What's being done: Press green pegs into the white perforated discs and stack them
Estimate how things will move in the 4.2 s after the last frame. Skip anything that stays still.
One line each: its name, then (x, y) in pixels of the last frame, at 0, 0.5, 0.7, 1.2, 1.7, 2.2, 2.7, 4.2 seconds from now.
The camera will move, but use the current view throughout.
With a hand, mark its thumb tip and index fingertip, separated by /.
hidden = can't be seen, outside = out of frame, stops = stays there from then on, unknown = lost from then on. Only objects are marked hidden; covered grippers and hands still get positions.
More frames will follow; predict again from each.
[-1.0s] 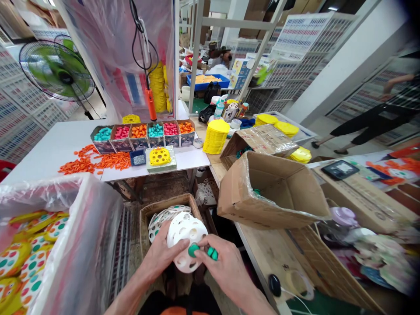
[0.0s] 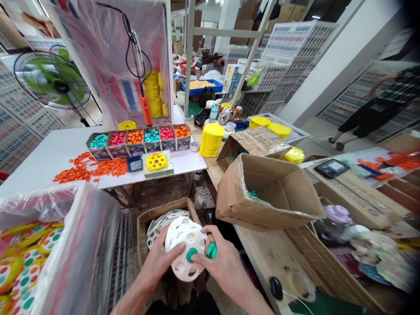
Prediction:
stack of white perforated discs: (184, 246) (185, 256) (185, 269) (181, 301) (179, 298) (182, 298) (172, 267) (172, 263)
handful of green pegs: (211, 250) (214, 259) (215, 275) (228, 268) (211, 271) (215, 287) (220, 284) (212, 274)
white perforated disc with green peg: (189, 254) (192, 271) (191, 292) (198, 278) (166, 228) stops
left hand: (185, 241)/(181, 225) (182, 247)/(184, 237) (183, 258)/(187, 248) (182, 280)/(188, 274) (174, 283)/(181, 268) (175, 292)/(181, 264) (166, 255)/(170, 242) (166, 251)/(169, 240)
right hand: (196, 257)/(201, 236) (200, 275)/(205, 252) (202, 292)/(208, 269) (207, 266)/(212, 268) (192, 281)/(192, 263) (198, 288)/(199, 274) (211, 263)/(205, 260) (209, 257)/(204, 256)

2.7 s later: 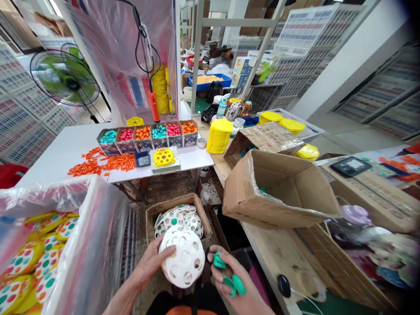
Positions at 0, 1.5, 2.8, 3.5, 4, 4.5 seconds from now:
stack of white perforated discs: (181, 256) (181, 253) (185, 250) (192, 246) (194, 245) (193, 243)
handful of green pegs: (228, 275) (221, 265) (209, 258) (211, 258) (212, 251) (214, 246)
left hand: (176, 245)/(178, 233) (176, 242)/(177, 232) (182, 242)/(182, 230) (190, 243)/(188, 230) (194, 244)/(191, 234) (192, 244)/(190, 230)
right hand: (220, 255)/(213, 252) (218, 249)/(212, 248) (200, 254)/(202, 265) (205, 255)/(206, 265) (206, 255)/(208, 251) (206, 252)/(209, 239)

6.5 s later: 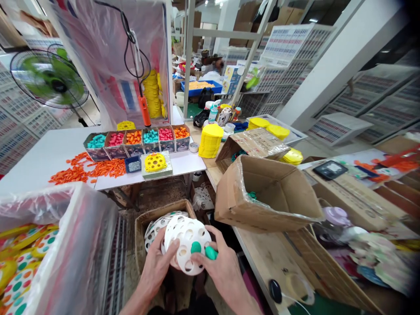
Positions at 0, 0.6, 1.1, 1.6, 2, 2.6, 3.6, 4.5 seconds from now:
stack of white perforated discs: (182, 242) (181, 226) (184, 218) (178, 218) (151, 232) (150, 239) (163, 242) (168, 244)
handful of green pegs: (211, 253) (209, 248) (205, 246) (202, 245) (206, 235) (196, 243) (197, 233) (193, 238)
white perforated disc with green peg: (194, 249) (192, 245) (188, 241) (182, 240) (191, 214) (173, 217) stops
left hand: (178, 238)/(176, 225) (175, 227)/(170, 216) (177, 218)/(172, 210) (168, 216)/(165, 208) (140, 229)/(140, 218) (141, 235)/(142, 225) (154, 237)/(153, 224) (161, 242)/(160, 230)
right hand: (196, 253)/(206, 227) (192, 251)/(204, 240) unknown

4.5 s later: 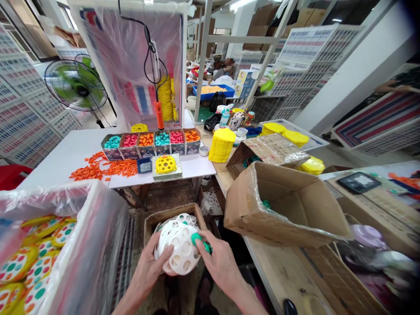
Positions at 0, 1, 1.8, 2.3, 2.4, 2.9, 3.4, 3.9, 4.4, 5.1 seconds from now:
stack of white perforated discs: (178, 248) (180, 247) (181, 246) (181, 245) (183, 244) (179, 243) (175, 247) (168, 252) (170, 249) (175, 249)
handful of green pegs: (204, 244) (204, 257) (206, 256) (206, 252) (206, 251) (212, 244) (212, 255) (215, 236) (205, 252) (212, 249)
white perforated disc with green peg: hidden (186, 252) (188, 252) (189, 251) (190, 252) (189, 255) (183, 276) (187, 222) stops
left hand: (172, 245)/(170, 233) (175, 247)/(175, 237) (176, 247)/(176, 235) (177, 244)/(177, 232) (179, 245)/(178, 234) (173, 240)/(174, 230) (167, 241)/(172, 232) (157, 245)/(159, 233) (161, 243)/(162, 230) (168, 243)/(168, 232)
right hand: (198, 239)/(194, 237) (192, 252)/(194, 255) (193, 252)/(198, 232) (193, 252)/(201, 236) (193, 252)/(201, 237) (199, 241)/(204, 246) (199, 253)/(203, 258) (205, 228)/(205, 230) (192, 246)/(194, 254) (205, 230)/(201, 236)

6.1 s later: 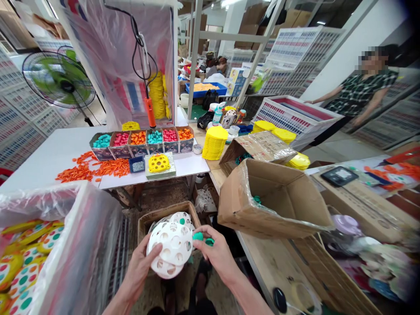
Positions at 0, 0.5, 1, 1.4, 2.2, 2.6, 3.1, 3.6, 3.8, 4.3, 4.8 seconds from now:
stack of white perforated discs: (169, 249) (170, 248) (175, 248) (176, 251) (175, 246) (177, 249) (177, 247) (179, 251) (170, 248) (161, 252) (163, 250)
handful of green pegs: (205, 240) (205, 250) (204, 253) (203, 252) (202, 251) (208, 243) (208, 245) (207, 248) (216, 243) (212, 232) (202, 254)
white perforated disc with green peg: hidden hidden hidden (182, 248) (183, 245) (185, 249) (185, 248) (188, 252) (195, 245) (180, 229) (180, 229)
left hand: (163, 243)/(162, 232) (164, 242)/(163, 232) (169, 246)/(166, 233) (170, 249)/(169, 236) (172, 251)/(170, 237) (171, 252)/(170, 236) (171, 245)/(170, 233) (174, 247)/(173, 235) (166, 239)/(167, 229) (156, 241)/(157, 234) (157, 240)/(158, 231)
right hand: (193, 240)/(195, 235) (196, 244)/(198, 245) (191, 250)/(189, 252) (188, 250)/(189, 246) (187, 248)/(186, 246) (186, 249)/(197, 228) (189, 249)/(196, 236) (191, 253)/(198, 246) (202, 236)/(202, 240) (201, 225)/(201, 228) (195, 253)/(194, 236)

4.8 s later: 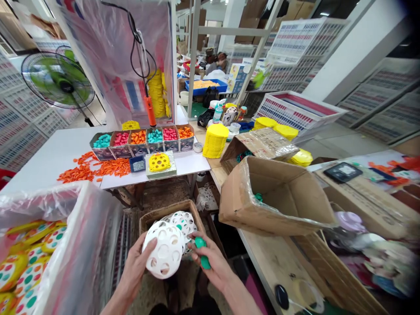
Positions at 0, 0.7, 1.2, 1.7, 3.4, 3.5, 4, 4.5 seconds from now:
stack of white perforated discs: (163, 249) (167, 251) (167, 251) (175, 246) (212, 233) (210, 235) (204, 234) (201, 237)
handful of green pegs: (202, 253) (203, 252) (201, 251) (197, 258) (239, 250) (237, 251) (230, 246) (231, 239)
white perforated disc with green peg: hidden hidden hidden (178, 252) (216, 240) (214, 242) (207, 243) (207, 255)
left hand: (157, 239)/(158, 231) (162, 241)/(161, 233) (162, 242)/(162, 233) (170, 244)/(169, 238) (208, 230)/(201, 221) (206, 230)/(200, 222) (199, 231)/(195, 224) (188, 228)/(185, 224)
right hand: (195, 252)/(195, 235) (200, 236)/(191, 242) (196, 245)/(192, 240) (181, 256)/(181, 252) (219, 247)/(225, 225) (218, 247)/(224, 225) (210, 249)/(219, 233) (215, 246)/(223, 249)

